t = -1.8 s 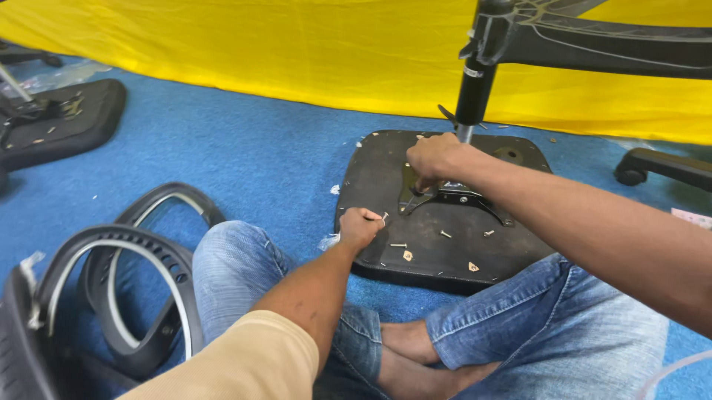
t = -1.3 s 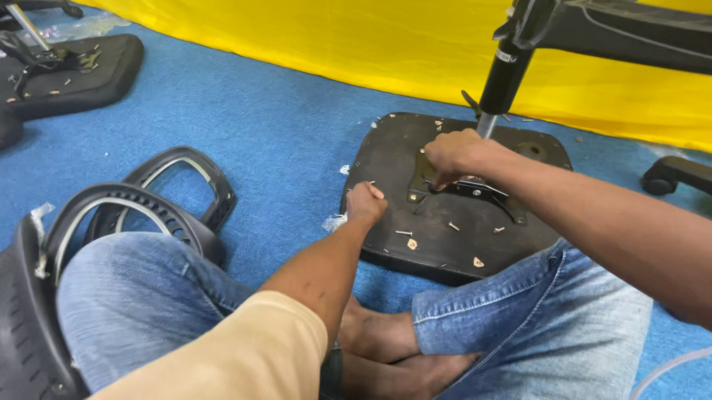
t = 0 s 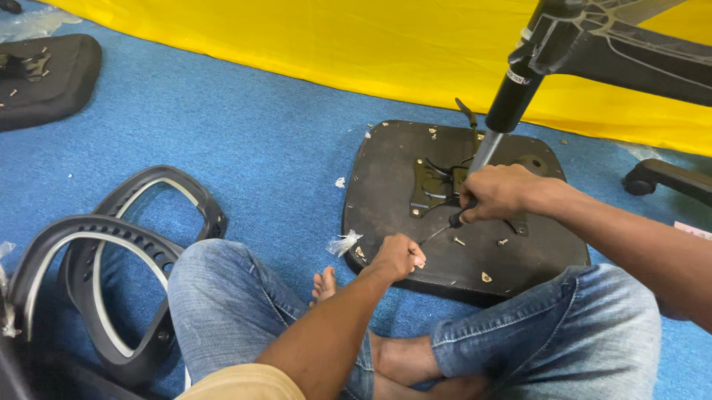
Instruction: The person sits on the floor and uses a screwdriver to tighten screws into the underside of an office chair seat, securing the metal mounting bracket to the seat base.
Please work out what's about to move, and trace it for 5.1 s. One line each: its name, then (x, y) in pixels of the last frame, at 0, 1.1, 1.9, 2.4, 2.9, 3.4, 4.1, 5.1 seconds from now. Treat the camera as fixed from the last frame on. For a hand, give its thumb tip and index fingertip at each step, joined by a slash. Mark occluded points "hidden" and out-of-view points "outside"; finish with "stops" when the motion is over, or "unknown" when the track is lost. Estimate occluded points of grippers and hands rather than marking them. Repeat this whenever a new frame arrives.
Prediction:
black-handled screwdriver: (452, 222) (451, 238) (448, 238) (448, 239) (448, 240) (442, 243) (441, 238) (439, 244)
silver screw: (418, 251) (422, 265) stops
left hand: (419, 258)/(423, 259) (416, 269)/(423, 265) (425, 267)/(425, 263) (423, 266)/(426, 262) (422, 266)/(425, 262) (420, 265)/(424, 262) (424, 271)/(425, 262) (427, 275)/(424, 265)
right hand: (468, 221)/(474, 206) (464, 241)/(467, 225) (463, 240)/(459, 228) (470, 243)/(452, 228) (471, 241)/(451, 230) (459, 242)/(447, 234) (449, 240)/(455, 227) (444, 245)/(456, 225)

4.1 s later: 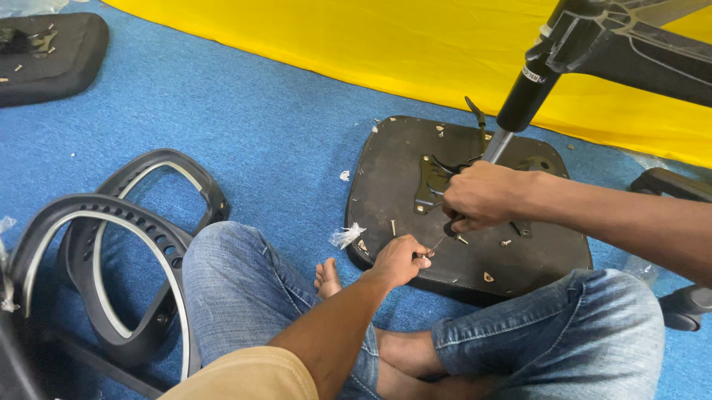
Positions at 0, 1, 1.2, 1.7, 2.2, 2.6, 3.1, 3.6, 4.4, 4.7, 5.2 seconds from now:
right hand: (458, 230)/(464, 218) (452, 235)/(466, 216) (477, 250)/(447, 219) (448, 243)/(461, 215) (441, 231)/(466, 212) (468, 245)/(448, 220) (471, 244)/(449, 211) (454, 247)/(439, 208) (452, 237)/(442, 212) (447, 216)/(474, 211) (464, 230)/(463, 202)

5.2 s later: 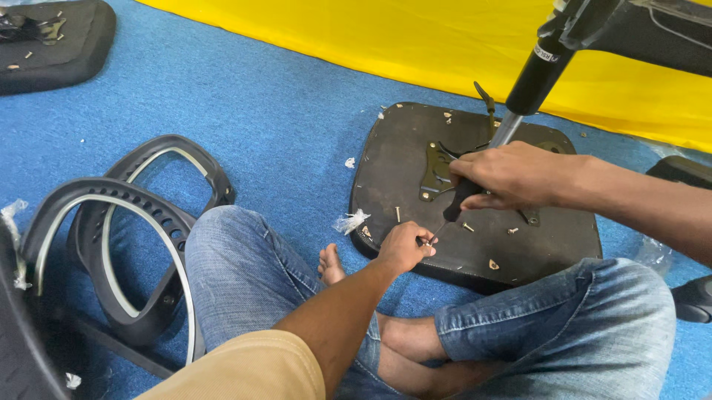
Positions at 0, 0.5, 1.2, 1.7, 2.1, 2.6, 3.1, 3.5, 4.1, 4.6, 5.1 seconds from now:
right hand: (464, 213)/(464, 185) (447, 216)/(447, 191) (447, 200)/(465, 176) (455, 215)/(455, 173) (447, 201)/(467, 180) (439, 200)/(467, 179) (439, 198)/(464, 179) (444, 191)/(472, 180) (447, 210)/(457, 179) (441, 210)/(441, 169) (452, 215)/(456, 182)

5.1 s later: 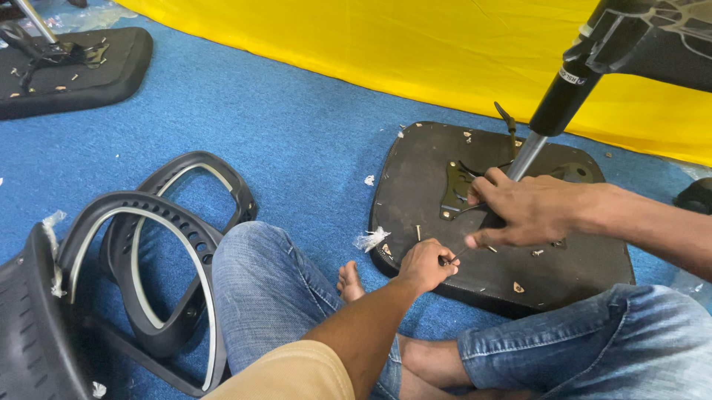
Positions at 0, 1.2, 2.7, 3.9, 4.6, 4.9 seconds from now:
black-handled screwdriver: (486, 227) (479, 232) (475, 231) (478, 232) (474, 238) (472, 232)
right hand: (476, 236)/(480, 202) (482, 232)/(485, 209) (474, 225)/(491, 201) (475, 245)/(471, 202) (479, 230)/(500, 206) (473, 228)/(468, 200)

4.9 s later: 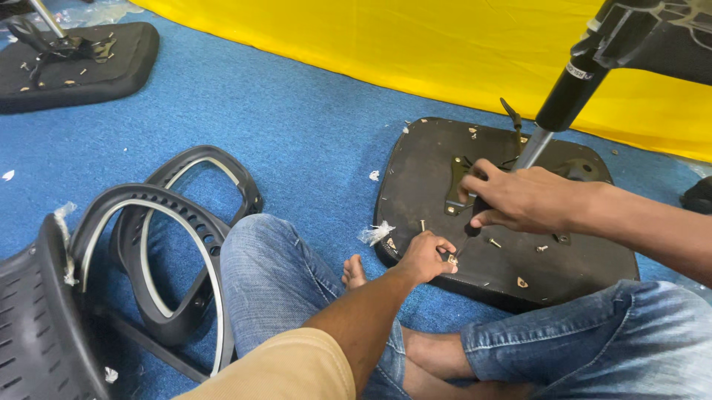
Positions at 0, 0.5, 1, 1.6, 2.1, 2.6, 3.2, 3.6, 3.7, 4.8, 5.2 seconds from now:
right hand: (475, 223)/(470, 195) (475, 222)/(498, 194) (470, 233)/(478, 203) (473, 230)/(481, 200) (469, 239)/(479, 203) (472, 228)/(492, 204) (477, 236)/(474, 200) (476, 225)/(486, 197) (489, 238)/(475, 205) (477, 228)/(481, 205) (477, 236)/(471, 205)

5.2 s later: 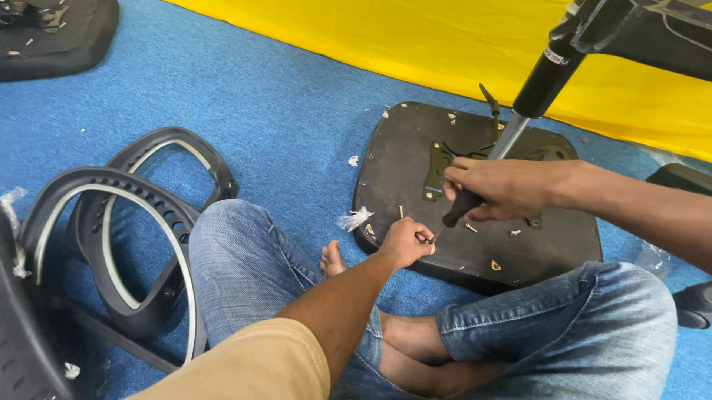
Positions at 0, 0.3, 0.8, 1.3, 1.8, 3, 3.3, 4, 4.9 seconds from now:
black-handled screwdriver: (453, 217) (459, 213) (456, 227) (455, 217) (458, 213) (542, 216) (599, 215) (558, 224) (558, 216)
silver screw: (402, 211) (402, 211) (402, 211) (402, 211) (418, 205) (523, 234) (538, 256) (547, 257) (548, 249)
left hand: (433, 251)/(432, 239) (436, 251)/(434, 239) (434, 250)/(434, 240) (435, 251)/(434, 240) (411, 210)/(406, 203) (500, 234)/(498, 225) (519, 259)/(518, 251) (516, 260)/(515, 250) (527, 264)/(525, 257)
right hand: (458, 225)/(453, 193) (445, 186)/(484, 188) (469, 230)/(460, 219) (453, 204)/(474, 210) (454, 203)/(474, 204) (552, 212)/(556, 203) (610, 211)/(615, 203) (570, 218)/(571, 214) (564, 212)/(571, 207)

